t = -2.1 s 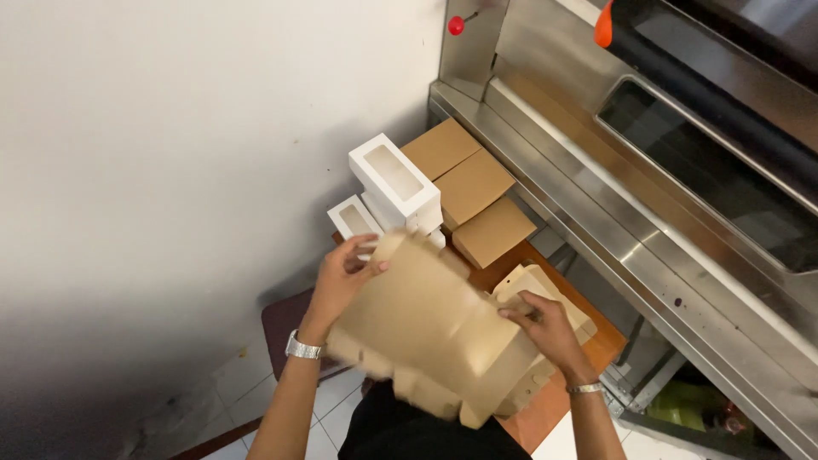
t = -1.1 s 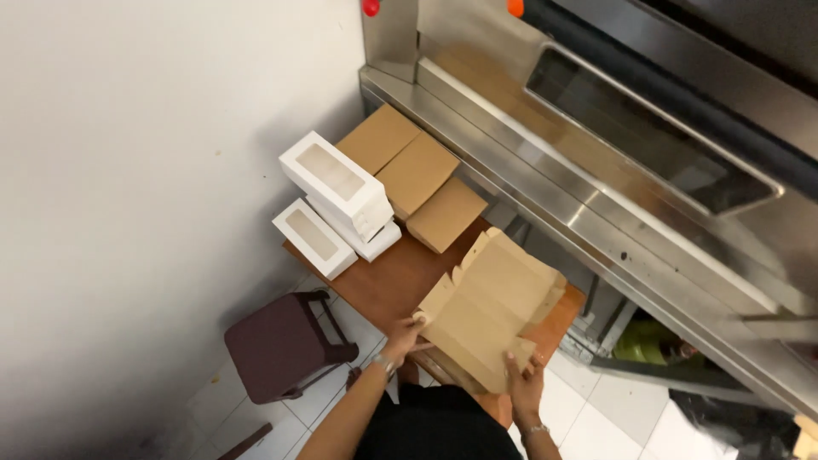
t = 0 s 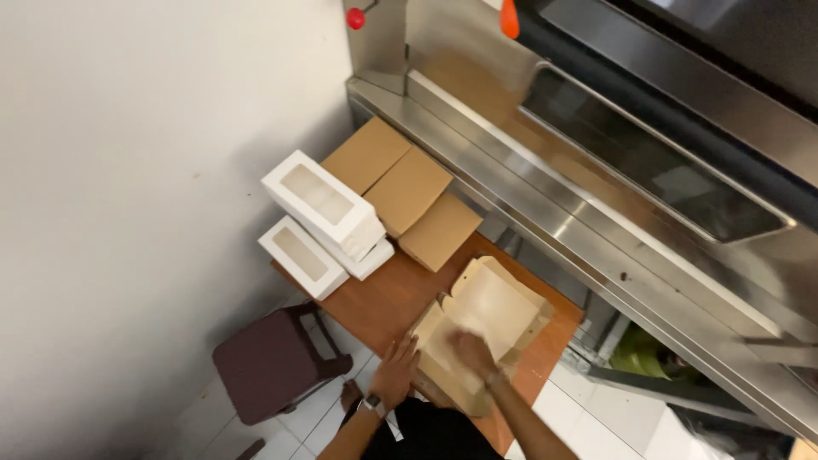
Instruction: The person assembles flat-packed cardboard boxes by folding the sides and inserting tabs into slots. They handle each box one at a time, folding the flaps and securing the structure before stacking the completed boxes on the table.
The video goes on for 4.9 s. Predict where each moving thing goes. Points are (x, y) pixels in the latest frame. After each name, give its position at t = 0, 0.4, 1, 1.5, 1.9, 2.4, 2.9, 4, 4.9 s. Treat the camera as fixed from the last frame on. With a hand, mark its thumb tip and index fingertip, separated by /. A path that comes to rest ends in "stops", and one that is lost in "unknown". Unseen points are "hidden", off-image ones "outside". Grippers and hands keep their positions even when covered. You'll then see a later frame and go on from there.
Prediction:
brown cardboard box: (440, 230) (441, 230) (444, 243) (381, 408) (340, 405) (291, 385) (236, 386) (198, 444) (200, 431)
left hand: (410, 374)/(421, 350) (328, 421)/(326, 403) (386, 372)/(386, 356) (377, 403)/(393, 340) (329, 424)/(328, 323) (250, 426)/(192, 337) (195, 424)/(170, 381) (181, 403)/(175, 356) (211, 392)/(220, 394)
right hand: (450, 336)/(452, 349) (442, 249)/(442, 269) (434, 266)/(445, 270) (404, 403)/(387, 376) (410, 379)/(388, 325) (405, 317)/(367, 353) (335, 394)/(301, 359) (202, 440)/(209, 406) (220, 395)/(222, 391)

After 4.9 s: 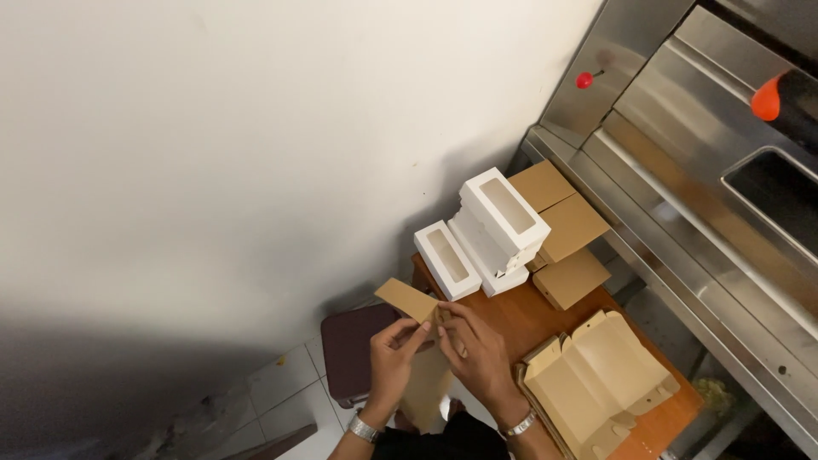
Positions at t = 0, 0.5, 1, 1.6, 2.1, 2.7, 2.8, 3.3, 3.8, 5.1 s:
brown cardboard box: (423, 351) (415, 348) (412, 373) (418, 367) (419, 353) (393, 327) (398, 325) (388, 321) (391, 328) (467, 313)
left hand: (429, 325)/(432, 331) (394, 303)/(393, 306) (437, 352)/(439, 337) (437, 344)/(436, 348) (394, 299)/(410, 307) (382, 324)/(387, 319) (379, 321)/(384, 311) (431, 318)/(414, 303) (409, 360)/(414, 349) (481, 338)/(480, 344)
right hand: (439, 330)/(441, 327) (431, 356)/(438, 317) (435, 352)/(436, 348) (445, 339)/(441, 328) (452, 350)/(454, 303) (446, 342)/(454, 304) (438, 332)/(451, 299) (437, 332)/(435, 313) (443, 335)/(448, 340) (523, 316)/(518, 320)

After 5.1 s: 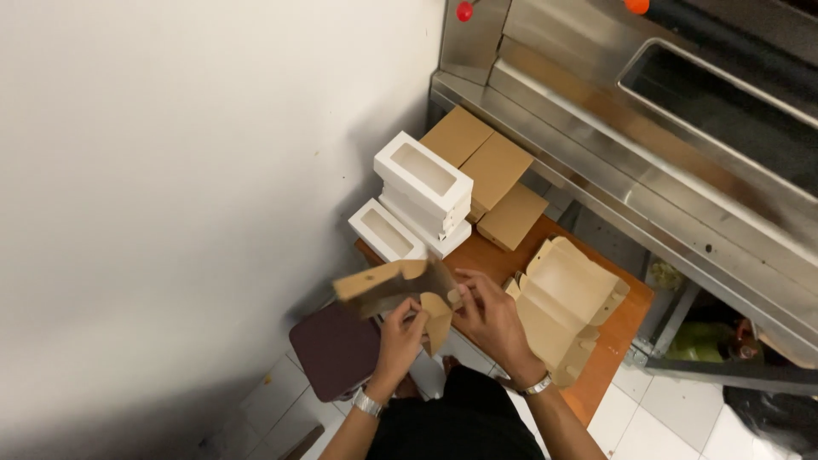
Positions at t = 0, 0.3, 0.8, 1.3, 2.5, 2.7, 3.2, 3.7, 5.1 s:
brown cardboard box: (406, 296) (446, 282) (492, 326) (509, 334) (479, 302) (483, 292) (405, 277) (421, 303) (497, 310)
left hand: (429, 314)/(430, 320) (475, 318)/(474, 290) (558, 399)/(556, 399) (499, 295)/(501, 294) (485, 298)/(481, 303) (454, 288)/(467, 274) (435, 292)/(420, 284) (471, 310)/(476, 315) (435, 227)/(434, 241)
right hand: (457, 285)/(455, 290) (446, 299)/(456, 258) (491, 282)/(485, 255) (508, 320)/(498, 272) (512, 297)/(513, 299) (524, 307)/(525, 313) (495, 298)/(478, 284) (474, 305)/(479, 305) (550, 238)/(549, 247)

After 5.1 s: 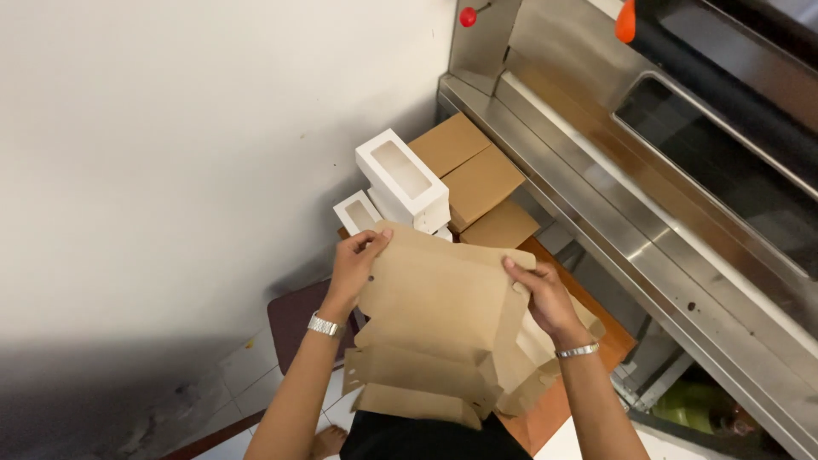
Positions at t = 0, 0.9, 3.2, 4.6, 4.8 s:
brown cardboard box: (435, 326) (502, 341) (521, 338) stops
brown cardboard box: (500, 227) (500, 227) (496, 230) (314, 315) (272, 360)
left hand: (388, 230)/(388, 244) (436, 352)/(444, 344) (413, 426)/(410, 394) (305, 311)/(312, 276) (292, 304)/(290, 270)
right hand: (504, 264)/(502, 273) (585, 328)/(576, 321) (491, 256)/(496, 262) (408, 277)/(408, 260) (375, 300)/(368, 281)

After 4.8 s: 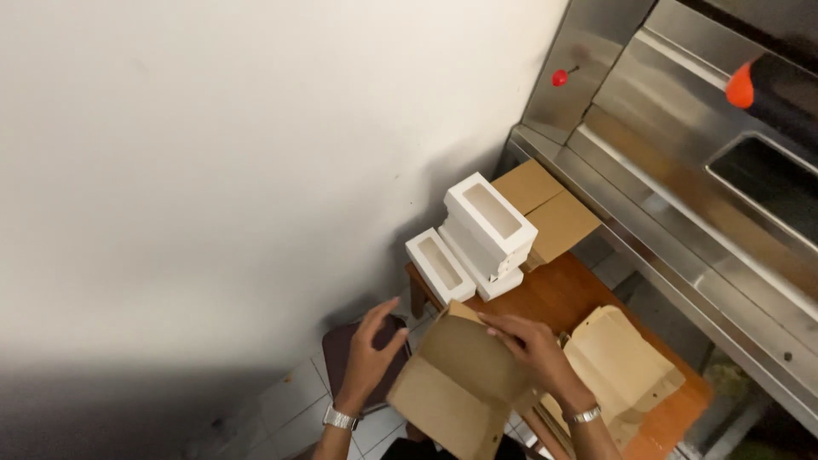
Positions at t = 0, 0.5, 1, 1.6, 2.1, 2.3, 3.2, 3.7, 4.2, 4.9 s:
brown cardboard box: (463, 379) (451, 372) (448, 342) (397, 350) (401, 357) (407, 353) (485, 299) (528, 316) (525, 336) (515, 340)
left hand: (404, 331)/(400, 298) (415, 315)/(419, 304) (433, 338)/(429, 331) (352, 324)/(357, 317) (392, 333)/(392, 335) (443, 338)/(443, 332) (499, 328)/(495, 304) (534, 341)/(513, 305) (471, 346)/(458, 318) (508, 344)/(508, 323)
right hand: (490, 330)/(480, 312) (464, 321)/(465, 322) (435, 330)/(431, 334) (455, 318)/(469, 290) (449, 323)/(448, 316) (439, 325)/(436, 318) (513, 333)/(535, 308) (540, 332)/(554, 324) (559, 340)/(570, 330) (557, 339)/(561, 343)

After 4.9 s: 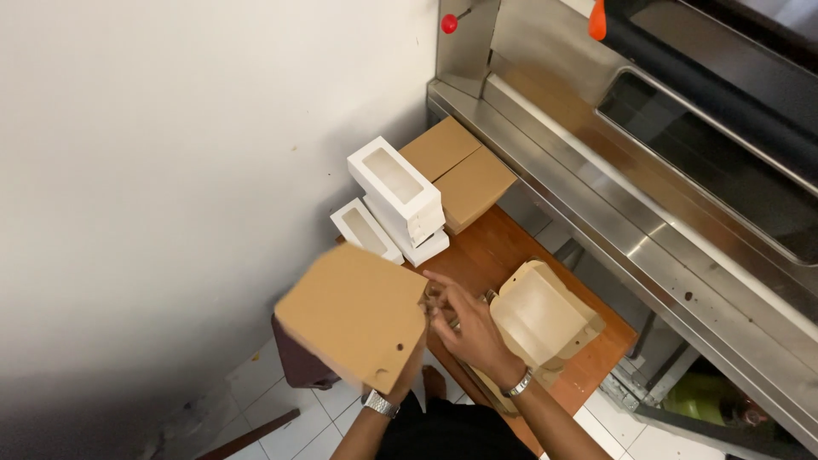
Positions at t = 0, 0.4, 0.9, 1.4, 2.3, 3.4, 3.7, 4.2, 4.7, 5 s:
brown cardboard box: (371, 317) (375, 296) (387, 315) (400, 314) (383, 344) (373, 361) (381, 340) (378, 367) (340, 349) (325, 346)
left hand: (411, 316)/(406, 296) (382, 284)/(383, 265) (434, 318)/(431, 315) (358, 303)/(360, 307) (426, 319)/(425, 306) (388, 324)/(386, 335) (361, 316)/(368, 317) (401, 350)/(404, 330) (365, 348)/(375, 327) (353, 338)/(365, 322)
right hand: (434, 309)/(438, 313) (422, 328)/(422, 290) (434, 313)/(429, 292) (433, 358)/(436, 291) (427, 320)/(427, 310) (415, 335)/(412, 329) (409, 348)/(408, 318) (400, 358)/(397, 341) (368, 351)/(365, 331) (344, 347)/(344, 332)

